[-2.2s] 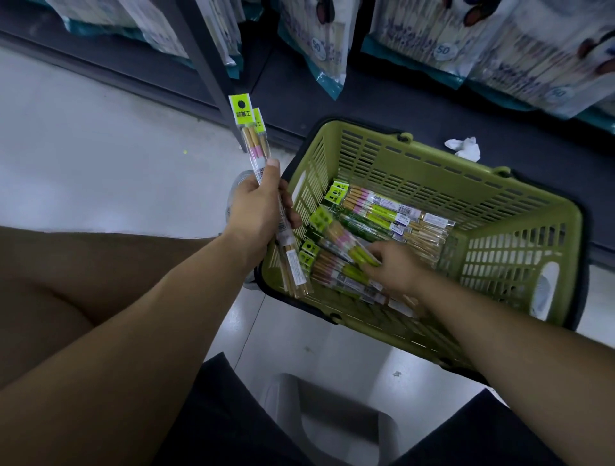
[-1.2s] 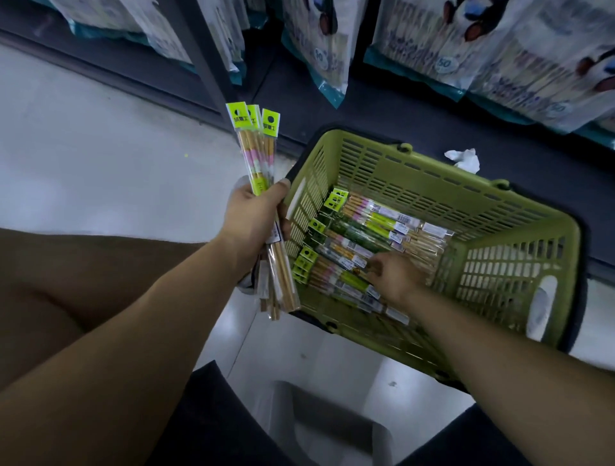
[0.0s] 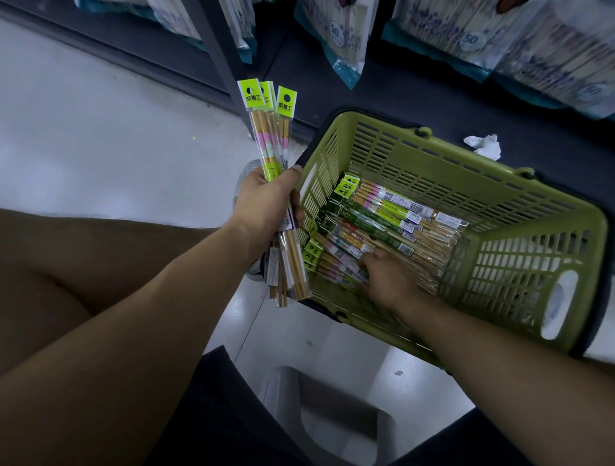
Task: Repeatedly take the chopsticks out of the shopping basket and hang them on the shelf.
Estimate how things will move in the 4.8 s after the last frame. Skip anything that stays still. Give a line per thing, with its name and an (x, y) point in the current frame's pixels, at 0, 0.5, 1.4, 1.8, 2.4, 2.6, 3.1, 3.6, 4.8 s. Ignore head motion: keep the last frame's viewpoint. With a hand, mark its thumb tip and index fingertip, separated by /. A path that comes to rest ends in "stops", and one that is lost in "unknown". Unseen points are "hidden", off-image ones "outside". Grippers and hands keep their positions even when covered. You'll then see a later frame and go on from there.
bunch of green-tagged chopstick packs: (278, 192) (279, 193) (283, 182) (280, 193) (280, 190) (281, 192) (281, 193) (313, 183) hidden
green-tagged chopstick pack: hidden hidden hidden hidden (361, 285) (361, 293) (364, 282) (399, 193) hidden
green-tagged chopstick pack: hidden hidden hidden hidden hidden hidden (356, 292) (386, 207) hidden
left hand: (298, 170)/(290, 180) (301, 167)/(295, 186) (317, 168)/(306, 176) (307, 181)/(296, 186) (309, 177)/(297, 187) (309, 177)/(298, 190) (309, 178)/(299, 190) (355, 147)/(341, 157) unknown
right hand: (355, 283)/(360, 262) (366, 274)/(366, 264) (358, 242)/(354, 246) (366, 292)/(360, 278) (352, 292)/(363, 296) (351, 292)/(360, 300) (345, 287)/(356, 295) (381, 196)/(377, 205) unknown

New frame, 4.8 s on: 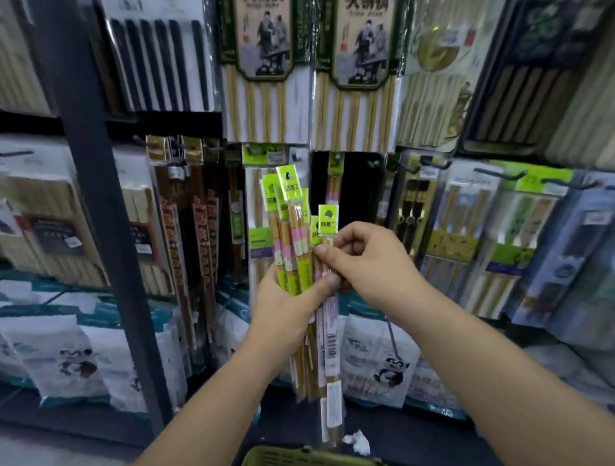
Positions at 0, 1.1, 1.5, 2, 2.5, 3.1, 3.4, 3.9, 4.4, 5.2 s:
bunch of green-tagged chopstick packs: (296, 283) (279, 272) (271, 269) (268, 276) (271, 278) (272, 281) (266, 281) (267, 284) (272, 288) (257, 290)
green-tagged chopstick pack: (331, 322) (331, 258) (321, 228) hidden hidden hidden hidden hidden hidden hidden
green-tagged chopstick pack: (321, 331) (303, 315) (296, 311) (313, 261) (324, 254) (322, 213) (322, 213) hidden hidden hidden
green-tagged chopstick pack: hidden hidden hidden hidden hidden (297, 306) (311, 274) (324, 249) (325, 236) hidden
left hand: (335, 276)/(322, 255) (310, 257)/(302, 254) (305, 253)/(296, 247) (294, 260)/(288, 256) (291, 265)/(286, 260) (307, 268)/(300, 255) (296, 263)/(290, 258) (293, 267)/(285, 266) (302, 268)/(291, 259) (281, 250)/(281, 270)
right hand: (315, 246)/(330, 250) (341, 177)/(331, 193) (329, 197)/(325, 204) (336, 172)/(322, 193) (347, 167)/(344, 201) (290, 219)/(286, 231) (320, 189)/(310, 204) (345, 172)/(337, 191) (328, 187)/(336, 207) (328, 174)/(323, 191)

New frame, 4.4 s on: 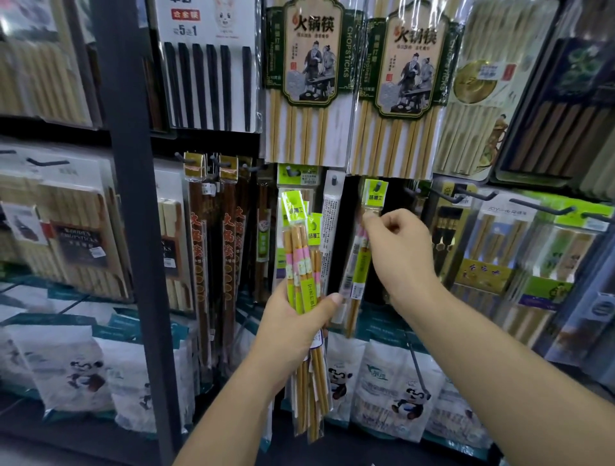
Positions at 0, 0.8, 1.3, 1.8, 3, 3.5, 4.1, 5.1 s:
green-tagged chopstick pack: hidden (352, 286) (359, 286) (358, 260) hidden hidden hidden hidden
green-tagged chopstick pack: hidden hidden hidden (313, 331) (359, 270) (356, 268) (356, 268) hidden
green-tagged chopstick pack: hidden hidden hidden hidden (314, 329) (328, 321) (365, 286) (357, 279)
left hand: (339, 293)/(324, 282) (325, 276)/(319, 294) (322, 277)/(315, 298) (337, 291)/(324, 297) (322, 284)/(320, 292) (324, 282)/(335, 283) (322, 284)/(322, 297) (327, 285)/(326, 308)
right hand: (367, 211)/(376, 232) (370, 199)/(364, 216) (381, 198)/(372, 219) (341, 223)/(347, 244) (378, 204)/(387, 233) (345, 223)/(340, 249) (384, 196)/(380, 220) (382, 196)/(373, 221)

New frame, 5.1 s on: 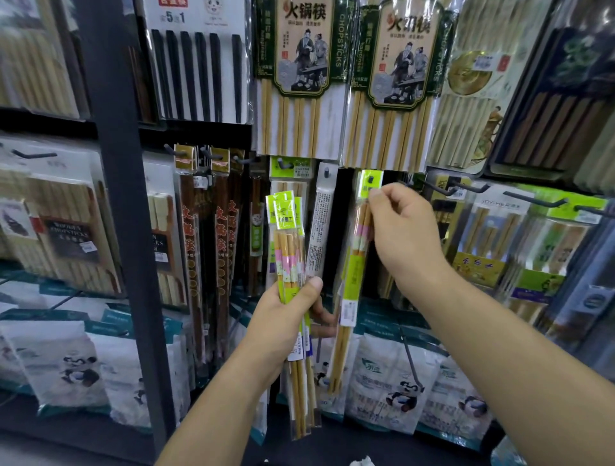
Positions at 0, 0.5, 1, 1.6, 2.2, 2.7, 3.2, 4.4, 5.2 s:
bunch of green-tagged chopstick packs: (294, 312) (295, 314) (293, 304) (293, 308) (301, 311) (303, 307) (300, 303) (311, 317) (306, 305)
green-tagged chopstick pack: (353, 279) (362, 278) (350, 267) (350, 267) hidden hidden hidden hidden hidden
green-tagged chopstick pack: hidden hidden (306, 326) (362, 289) (354, 276) (352, 260) (354, 270) hidden hidden
green-tagged chopstick pack: hidden hidden hidden hidden hidden hidden (323, 296) (352, 269) hidden
green-tagged chopstick pack: hidden hidden hidden hidden hidden hidden hidden (318, 308) (349, 286)
left hand: (319, 278)/(318, 301) (300, 256)/(315, 292) (312, 265)/(315, 297) (311, 271)/(317, 298) (293, 258)/(321, 286) (310, 261)/(319, 287) (295, 258)/(327, 278) (321, 273)/(333, 292) (308, 272)/(322, 292)
right hand: (374, 189)/(365, 214) (374, 190)/(371, 217) (320, 230)/(319, 251) (374, 191)/(370, 218) (378, 188)/(372, 214) (365, 206)/(366, 239) (340, 213)/(337, 234) (336, 220)/(333, 237) (369, 201)/(361, 222)

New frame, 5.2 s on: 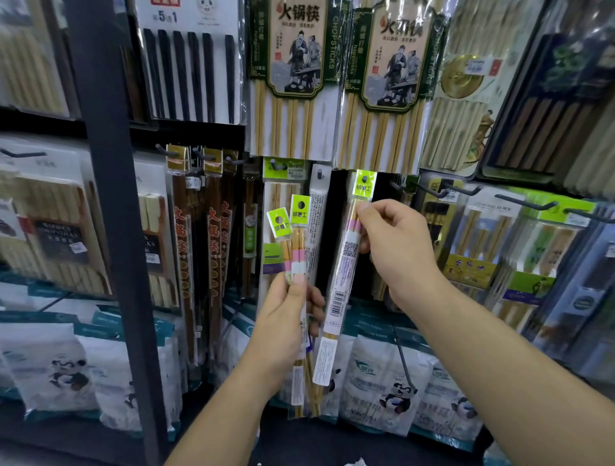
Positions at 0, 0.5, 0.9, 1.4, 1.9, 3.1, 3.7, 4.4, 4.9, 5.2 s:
bunch of green-tagged chopstick packs: (299, 307) (301, 313) (307, 313) (301, 320) (299, 316) (341, 273) (347, 274) (350, 261) (347, 250) (348, 257)
green-tagged chopstick pack: (341, 288) (352, 265) (345, 270) hidden hidden hidden hidden hidden hidden hidden
green-tagged chopstick pack: (299, 298) (302, 306) (318, 308) (352, 285) (351, 285) hidden hidden hidden hidden hidden
left hand: (301, 273)/(315, 294) (301, 283)/(315, 294) (315, 281)/(337, 282) (304, 278)/(320, 300) (305, 277)/(322, 298) (345, 259)/(350, 257) (347, 268)/(343, 261) (359, 210)/(352, 206) (352, 205)/(346, 200) (351, 226)/(356, 219)
right hand: (362, 203)/(354, 223) (364, 221)/(361, 238) (329, 233)/(324, 251) (367, 196)/(362, 227) (365, 196)/(370, 226) (370, 180)/(358, 208) (367, 196)/(361, 212) (366, 230)/(362, 210) (359, 217)/(353, 200) (359, 230)/(351, 215)

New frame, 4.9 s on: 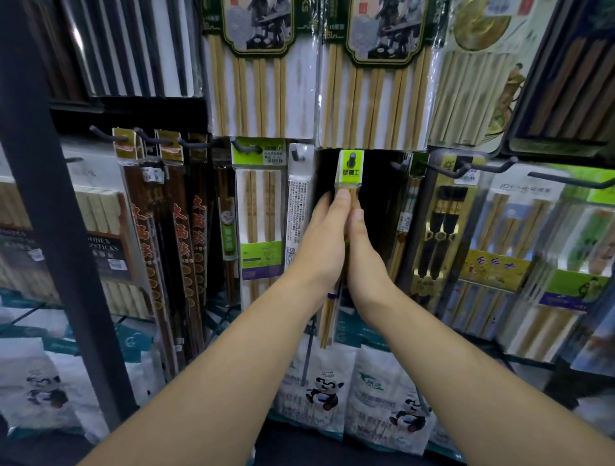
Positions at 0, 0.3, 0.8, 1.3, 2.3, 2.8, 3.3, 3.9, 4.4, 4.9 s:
bunch of green-tagged chopstick packs: (339, 250) (341, 258) (342, 265) hidden hidden hidden hidden hidden hidden hidden
left hand: (343, 193)/(339, 189) (343, 220)/(350, 211) (303, 387)/(296, 357) outside outside outside outside outside outside outside
right hand: (353, 208)/(346, 188) (353, 225)/(345, 206) (375, 379)/(358, 378) outside outside outside outside outside outside outside

